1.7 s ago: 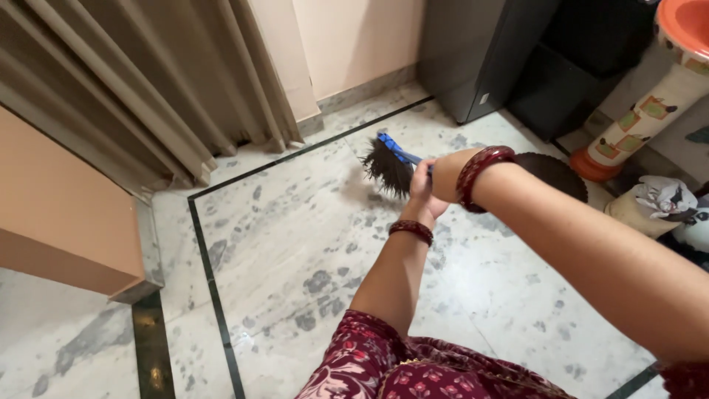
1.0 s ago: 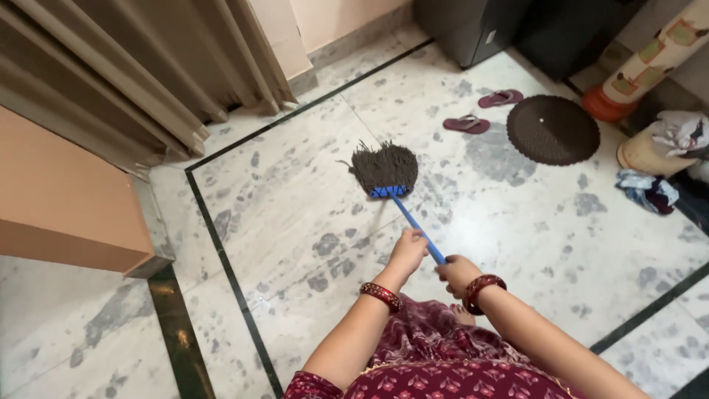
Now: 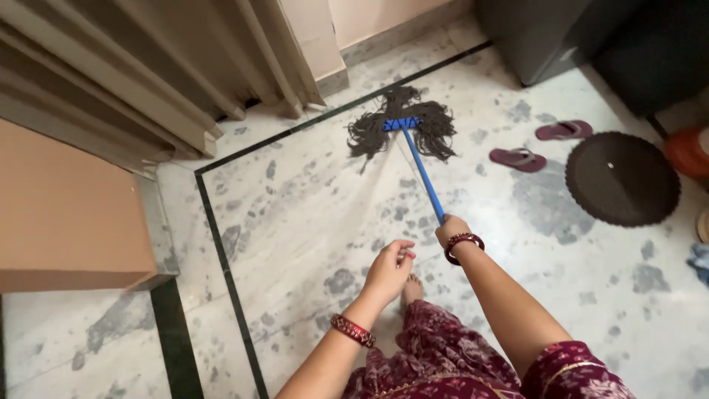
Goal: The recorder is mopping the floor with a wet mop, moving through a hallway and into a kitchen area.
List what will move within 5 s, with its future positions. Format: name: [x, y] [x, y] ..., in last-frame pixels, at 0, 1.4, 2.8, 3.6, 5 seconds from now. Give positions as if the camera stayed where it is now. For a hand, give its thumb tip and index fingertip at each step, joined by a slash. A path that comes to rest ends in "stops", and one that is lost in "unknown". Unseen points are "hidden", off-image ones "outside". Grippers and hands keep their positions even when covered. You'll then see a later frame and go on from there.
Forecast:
blue-handled string mop: [404, 127] [309, 126] [206, 141] [195, 57] [172, 95]
left hand: [410, 257]/[413, 244] [325, 201]/[330, 193] [247, 223]/[249, 215] [184, 191]/[189, 186] [156, 188]/[162, 167]
right hand: [439, 229]/[439, 225] [362, 249]/[366, 229] [263, 214]/[270, 213] [247, 129]/[256, 121] [206, 196]/[217, 195]

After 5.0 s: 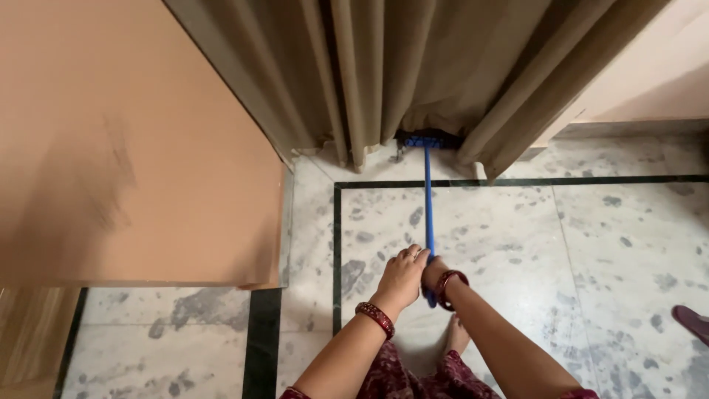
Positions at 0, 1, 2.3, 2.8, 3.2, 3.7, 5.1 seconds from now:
blue-handled string mop: [427, 146] [300, 176] [463, 129] [428, 137] [349, 192] [347, 318] outside
left hand: [414, 275]/[426, 251] [364, 277]/[360, 279] [492, 221]/[466, 206] [452, 242]/[439, 224] [409, 287]/[393, 269] [440, 393]/[443, 395] outside
right hand: [420, 273]/[428, 274] [365, 310]/[362, 280] [496, 242]/[491, 242] [447, 265]/[441, 268] [417, 320]/[418, 317] outside outside

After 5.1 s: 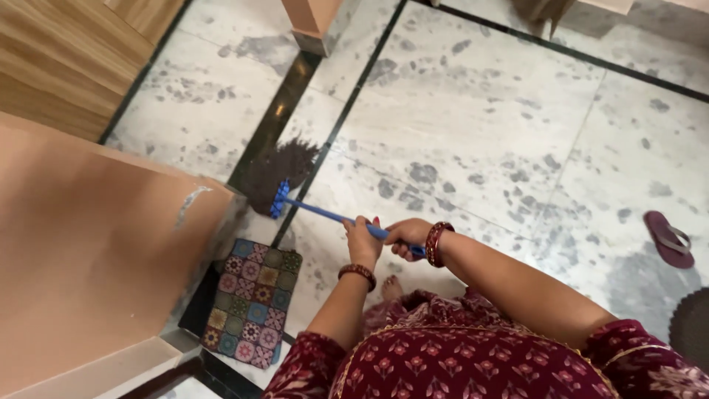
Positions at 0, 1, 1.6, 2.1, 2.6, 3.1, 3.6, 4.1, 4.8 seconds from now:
blue-handled string mop: [284, 199] [622, 99] [684, 75] outside [393, 14] outside [682, 1] outside outside
left hand: [378, 220]/[369, 227] [648, 213]/[632, 190] [625, 180]/[621, 180] [505, 104]/[502, 106] [467, 77]/[464, 84] [534, 61]/[530, 66] [627, 129]/[631, 130] outside outside
right hand: [387, 240]/[380, 234] [683, 239]/[674, 235] [610, 184]/[612, 178] [485, 125]/[498, 118] [483, 101]/[484, 108] [543, 70]/[540, 77] [644, 121]/[635, 122] outside outside

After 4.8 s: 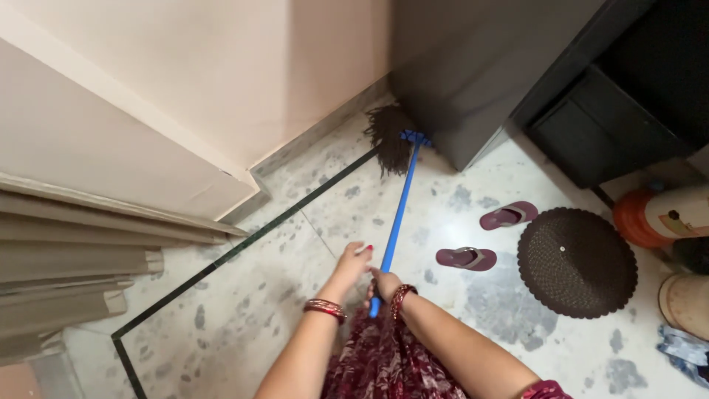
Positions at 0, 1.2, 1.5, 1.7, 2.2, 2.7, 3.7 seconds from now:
blue-handled string mop: [418, 141] [306, 123] [263, 160] [233, 197] [254, 271] [273, 382] outside
left hand: [366, 252]/[361, 239] [271, 248]/[272, 236] [273, 255]/[277, 240] [273, 276]/[277, 258] [293, 371]/[290, 348] outside outside
right hand: [374, 269]/[369, 282] [309, 242]/[310, 246] [294, 289]/[298, 296] [301, 318]/[307, 325] [347, 378]/[358, 380] outside outside

